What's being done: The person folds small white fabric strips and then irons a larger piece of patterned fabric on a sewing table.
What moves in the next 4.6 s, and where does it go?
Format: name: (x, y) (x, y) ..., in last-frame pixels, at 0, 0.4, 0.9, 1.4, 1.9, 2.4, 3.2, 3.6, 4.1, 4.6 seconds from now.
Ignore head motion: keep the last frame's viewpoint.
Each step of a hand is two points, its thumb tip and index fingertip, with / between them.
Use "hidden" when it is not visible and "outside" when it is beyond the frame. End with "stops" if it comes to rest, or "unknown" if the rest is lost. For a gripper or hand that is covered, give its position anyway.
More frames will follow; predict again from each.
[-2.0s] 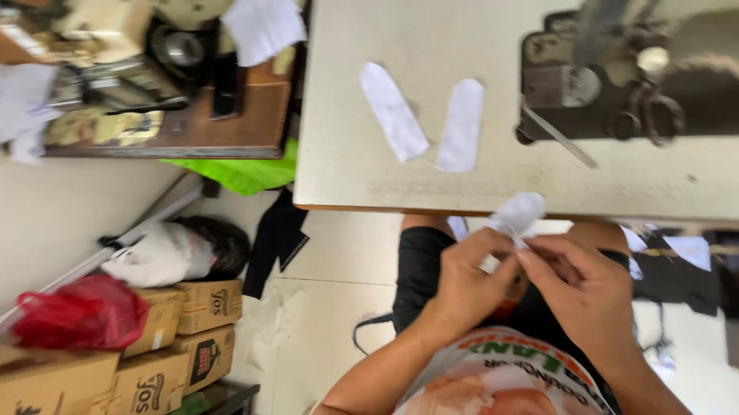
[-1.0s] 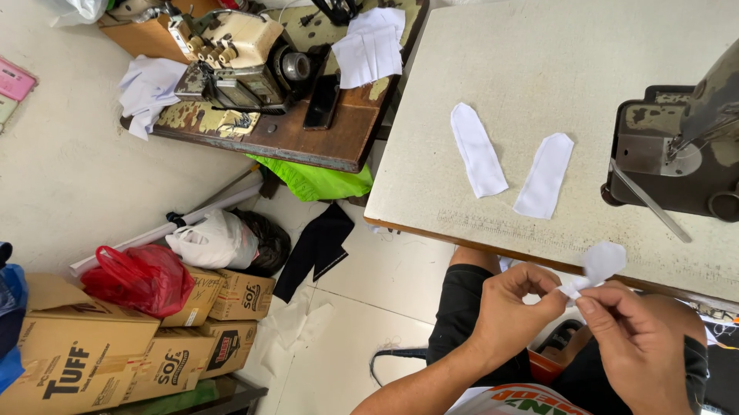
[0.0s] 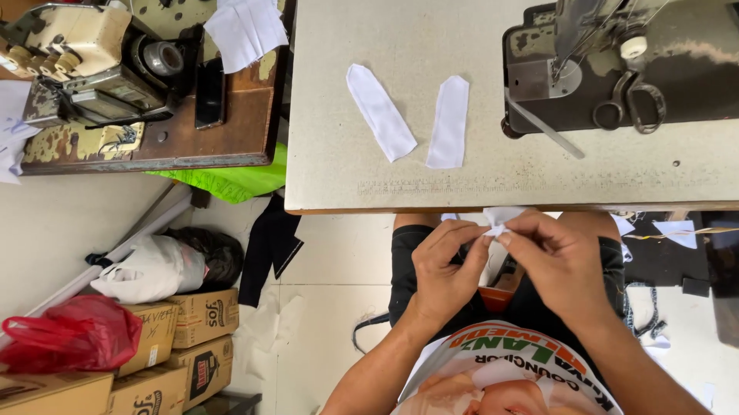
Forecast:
white fabric strip: (499, 222) (495, 228) (499, 241) (500, 234) (509, 219) (512, 260) (504, 254) (512, 260) (492, 268) (501, 206)
left hand: (489, 232)/(491, 230) (485, 236)/(493, 238) (494, 235)/(501, 237) (488, 226)/(496, 225) (504, 233)/(510, 237) (510, 238)/(515, 240) (499, 234)/(511, 237) (497, 248)/(506, 248) (499, 238)/(508, 245) (514, 214)/(518, 196)
right hand: (501, 236)/(497, 230) (501, 240)/(496, 242) (506, 257)/(504, 267) (505, 241)/(497, 240) (520, 234)/(510, 226) (522, 265)/(506, 267) (515, 258)/(504, 250) (524, 250)/(518, 244) (506, 271)/(489, 272) (519, 198)/(518, 224)

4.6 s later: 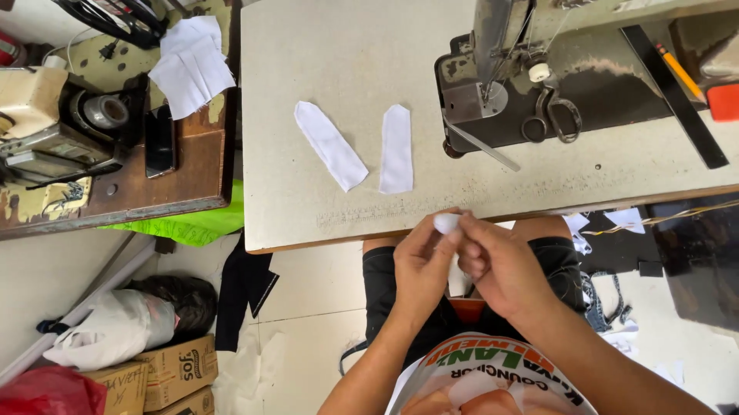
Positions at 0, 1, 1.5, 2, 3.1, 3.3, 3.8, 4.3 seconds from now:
white fabric strip: (447, 224) (429, 200) (451, 229) (450, 234) (442, 226) (455, 232) (482, 251) (485, 259)
metal tweezers: (480, 144) (462, 229) (476, 247) (473, 253) (472, 251) (478, 251) hidden hidden
left hand: (458, 230)/(460, 213) (427, 205)/(443, 211) (461, 244)/(456, 260) (464, 256)/(443, 266) (450, 228)/(446, 244) (479, 245)/(467, 260) (458, 238)/(462, 234) (465, 243)/(470, 250)
right hand: (463, 214)/(466, 239) (479, 248)/(474, 247) (474, 253)/(467, 239) (478, 260)/(478, 262) (480, 259)/(477, 214) (478, 256)/(475, 216) (506, 257)/(493, 255) (509, 264)/(499, 261)

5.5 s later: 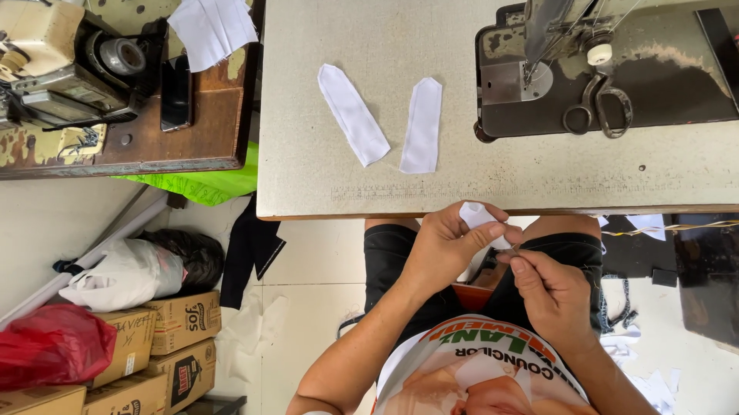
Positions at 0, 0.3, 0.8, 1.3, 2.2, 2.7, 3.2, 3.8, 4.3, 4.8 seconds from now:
white fabric strip: (484, 225) (488, 217) (485, 222) (477, 229) (481, 234) (486, 229) (478, 227) (479, 248) (487, 249) (488, 247)
left hand: (501, 226)/(505, 222) (510, 212)/(519, 240) (480, 209)/(495, 207) (480, 217)/(485, 222) (491, 230)/(520, 242) (487, 225)/(506, 226) (473, 216)/(483, 205) (474, 234)/(498, 248) (487, 239)/(506, 243) (494, 237)/(509, 235)
right hand: (518, 265)/(503, 256) (510, 246)/(488, 262) (509, 257)/(483, 261) (502, 261)/(497, 284) (502, 257)/(504, 287) (505, 250)/(485, 266) (510, 254)/(489, 270) (503, 279)/(480, 287) (508, 273)/(515, 308) (507, 279)/(498, 291)

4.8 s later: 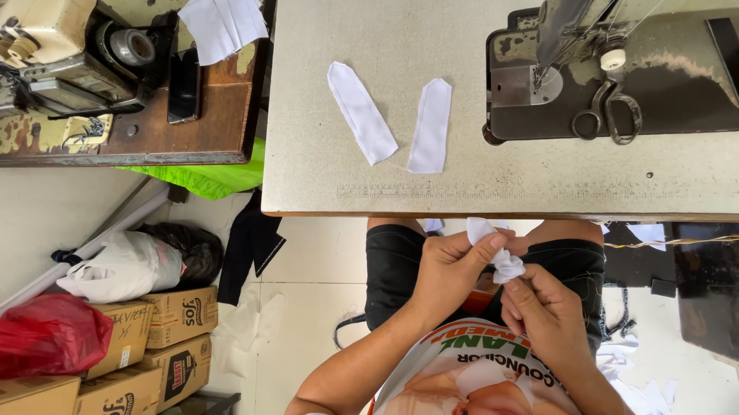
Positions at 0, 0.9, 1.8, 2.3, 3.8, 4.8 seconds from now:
white fabric strip: (494, 249) (491, 237) outside outside outside (364, 16)
left hand: (501, 238)/(516, 236) (502, 230)/(518, 240) outside outside outside outside
right hand: (511, 282)/(502, 293) (506, 269)/(491, 277) (435, 27)/(422, 41) (433, 32)/(428, 49) (433, 23)/(437, 64) (457, 98)/(456, 90)

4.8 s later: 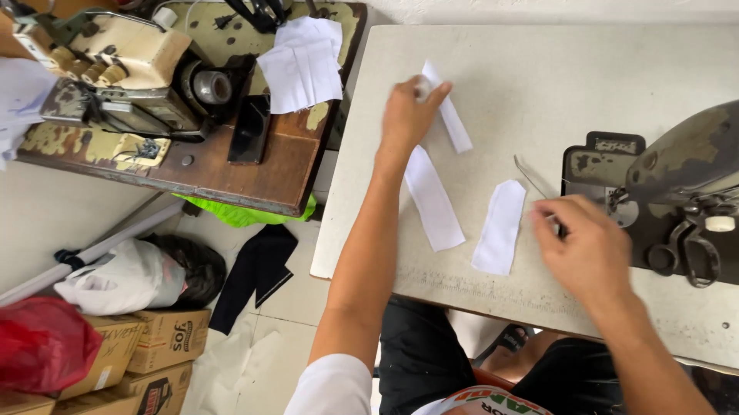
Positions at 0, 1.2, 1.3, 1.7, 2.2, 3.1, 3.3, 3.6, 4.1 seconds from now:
white fabric strip: (433, 198) (420, 287) (414, 288) (436, 301) (506, 345) (535, 324) (532, 326) (540, 330) (537, 331)
white fabric strip: (499, 227) (469, 231) (460, 193) (491, 184) stops
metal tweezers: (538, 189) (551, 197) stops
left hand: (447, 85)/(418, 80) (468, 327)/(462, 326) (456, 333)/(447, 333) (488, 352)/(478, 351) (512, 362)/(508, 367) (547, 347)/(548, 348) (533, 335)/(542, 335) (561, 353)/(561, 357) (553, 344)/(559, 346)
right hand: (537, 214)/(537, 205) (463, 283)/(460, 255) (460, 239)/(456, 217) (491, 354)/(483, 336) (514, 368)/(507, 378) (557, 337)/(553, 328) (544, 356)/(536, 350) (560, 335)/(553, 326) (558, 333)/(551, 325)

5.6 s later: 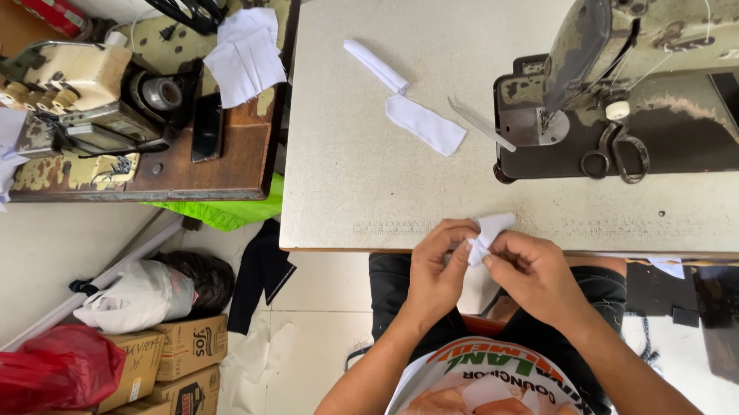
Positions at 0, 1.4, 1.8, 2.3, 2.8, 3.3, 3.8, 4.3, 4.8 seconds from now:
white fabric strip: (487, 235) (488, 234) (480, 249) (484, 245) (485, 241) (476, 244) (472, 206) (414, 165) (428, 173)
metal tweezers: (482, 124) (482, 124) (482, 124) (482, 124) (482, 124) (482, 124) (482, 124) (475, 117) (477, 213)
left hand: (472, 239)/(480, 239) (486, 241)/(493, 243) (472, 231)/(484, 236) (483, 228)/(490, 232) (478, 222)/(486, 218) (464, 227)/(473, 223) (451, 206)/(462, 184) (418, 163)/(434, 165) (428, 172)/(448, 176)
right hand: (489, 262)/(486, 266) (506, 233)/(499, 227) (491, 255)/(481, 258) (498, 242)/(489, 236) (498, 231)/(488, 217) (487, 231)/(476, 229) (493, 195)/(491, 221) (483, 132)/(491, 124) (490, 226)/(476, 218)

